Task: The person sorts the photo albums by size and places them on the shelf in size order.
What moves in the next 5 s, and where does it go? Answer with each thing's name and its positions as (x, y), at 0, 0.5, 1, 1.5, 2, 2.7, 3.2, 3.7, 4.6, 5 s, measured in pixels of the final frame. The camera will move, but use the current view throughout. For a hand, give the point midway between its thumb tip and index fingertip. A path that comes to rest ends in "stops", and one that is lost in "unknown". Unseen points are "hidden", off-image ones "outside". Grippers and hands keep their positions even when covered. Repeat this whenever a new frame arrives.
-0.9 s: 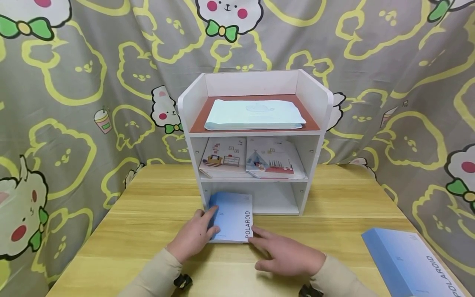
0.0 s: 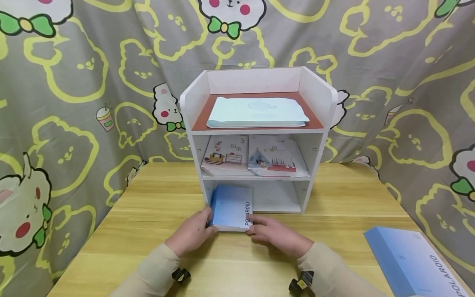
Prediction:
blue Polaroid photo album: (232, 207) (232, 204) (232, 204) (232, 197) stops
blue Polaroid photo album: (415, 265) (415, 265) (415, 265) (415, 265) (415, 265) (415, 265) (415, 265) (392, 260) (358, 252) (317, 247)
left hand: (214, 228) (219, 241) (226, 244) (225, 239) (226, 235) (231, 233) (239, 230) (242, 228) (241, 232) (242, 233)
right hand: (248, 223) (248, 229) (241, 238) (239, 232) (238, 228) (243, 230) (304, 223) unknown

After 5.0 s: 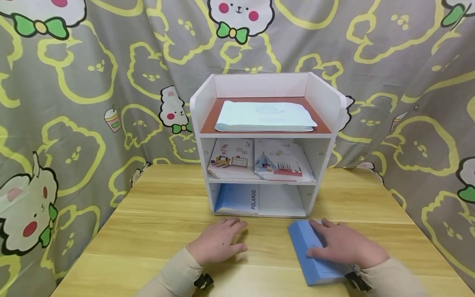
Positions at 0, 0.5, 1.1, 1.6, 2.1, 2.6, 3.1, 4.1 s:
blue Polaroid photo album: (325, 252) (294, 246) (284, 244) (286, 242) (289, 227) (289, 214) (289, 215) (289, 206)
left hand: (248, 237) (257, 245) (271, 251) (281, 253) (280, 246) (278, 227) (276, 258) (273, 242)
right hand: (311, 238) (284, 236) (297, 245) (298, 245) (301, 233) (299, 230) (295, 256) (291, 243)

